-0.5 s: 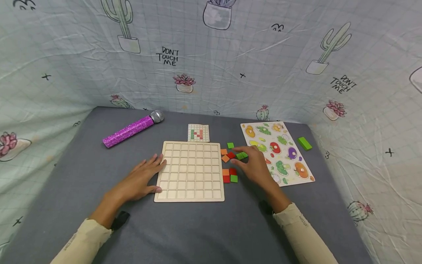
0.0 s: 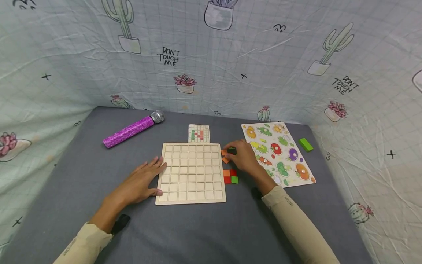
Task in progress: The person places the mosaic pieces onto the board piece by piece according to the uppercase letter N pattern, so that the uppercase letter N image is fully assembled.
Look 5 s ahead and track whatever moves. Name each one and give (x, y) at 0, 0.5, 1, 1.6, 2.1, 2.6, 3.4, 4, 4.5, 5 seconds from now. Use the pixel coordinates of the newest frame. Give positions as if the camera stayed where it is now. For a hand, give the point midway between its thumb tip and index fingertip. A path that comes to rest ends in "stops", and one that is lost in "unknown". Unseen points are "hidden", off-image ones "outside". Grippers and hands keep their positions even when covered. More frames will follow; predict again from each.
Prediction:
orange square tile: (224, 153) (224, 153) (217, 155) (202, 162) stops
orange square tile: (226, 160) (226, 160) hidden hidden hidden hidden (226, 161) (220, 161) (208, 167) (200, 169)
right hand: (223, 153) (221, 152) (216, 154) (202, 161) (199, 162) (211, 159) (223, 162) (218, 161) (207, 166) (200, 169)

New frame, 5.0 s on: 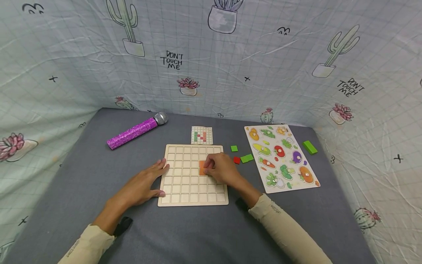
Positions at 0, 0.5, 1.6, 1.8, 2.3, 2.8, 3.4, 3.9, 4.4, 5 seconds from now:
orange square tile: hidden hidden (229, 176) (229, 175) (229, 173) (220, 173) (206, 177) (202, 180) stops
right hand: (203, 171) (203, 172) (226, 173) (226, 176) (226, 173) (219, 173) (206, 177) (203, 180) (210, 178) (226, 181)

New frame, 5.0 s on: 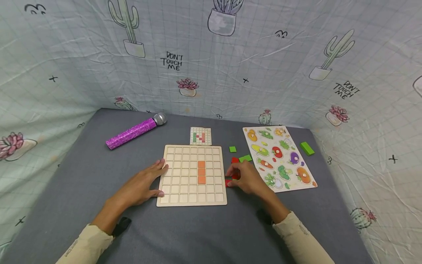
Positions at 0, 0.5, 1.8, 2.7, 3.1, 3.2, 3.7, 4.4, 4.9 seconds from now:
red square tile: (228, 183) (229, 183) (206, 186) (202, 189) stops
red square tile: (237, 174) (237, 174) (237, 174) (237, 174) (237, 174) (237, 174) (236, 176) (233, 176) (222, 178)
right hand: (225, 181) (226, 184) (206, 185) (205, 186) (219, 179) (223, 177) (233, 176) (230, 176) (221, 177)

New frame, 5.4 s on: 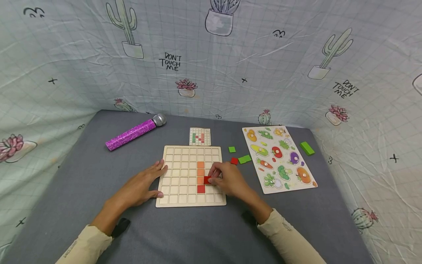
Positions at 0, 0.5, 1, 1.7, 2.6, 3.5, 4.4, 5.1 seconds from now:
red square tile: (207, 180) (197, 179) (193, 180) stops
red square tile: (234, 161) (234, 161) (234, 161) (234, 161) hidden (234, 161) (230, 165) (208, 172)
right hand: (208, 180) (198, 178) (194, 179) (192, 180) (215, 167) (232, 161) (226, 166) (208, 172)

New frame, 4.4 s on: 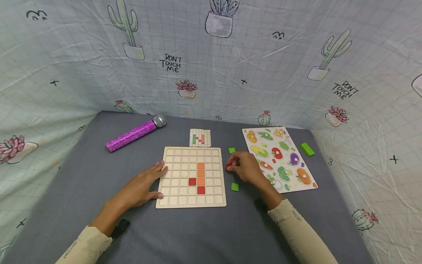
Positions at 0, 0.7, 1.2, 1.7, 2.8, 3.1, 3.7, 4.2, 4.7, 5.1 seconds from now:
red square tile: (230, 166) (208, 173) (195, 174) (187, 174) stops
right hand: (226, 167) (208, 173) (195, 174) (188, 173) (186, 173) (191, 167) (212, 157) (227, 152) (229, 153) (227, 159)

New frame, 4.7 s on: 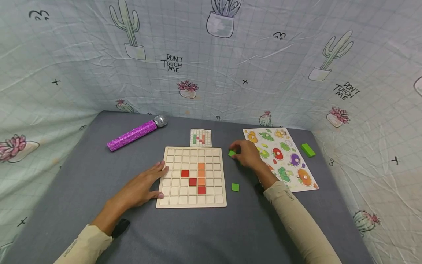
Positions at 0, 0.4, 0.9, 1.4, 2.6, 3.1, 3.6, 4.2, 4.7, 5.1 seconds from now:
green square tile: (232, 153) (229, 158) (223, 158) (210, 162) (182, 167) (177, 166) stops
right hand: (229, 153) (227, 160) (222, 158) (210, 161) (182, 166) (178, 164) (179, 165) (190, 163) (208, 162) (224, 163)

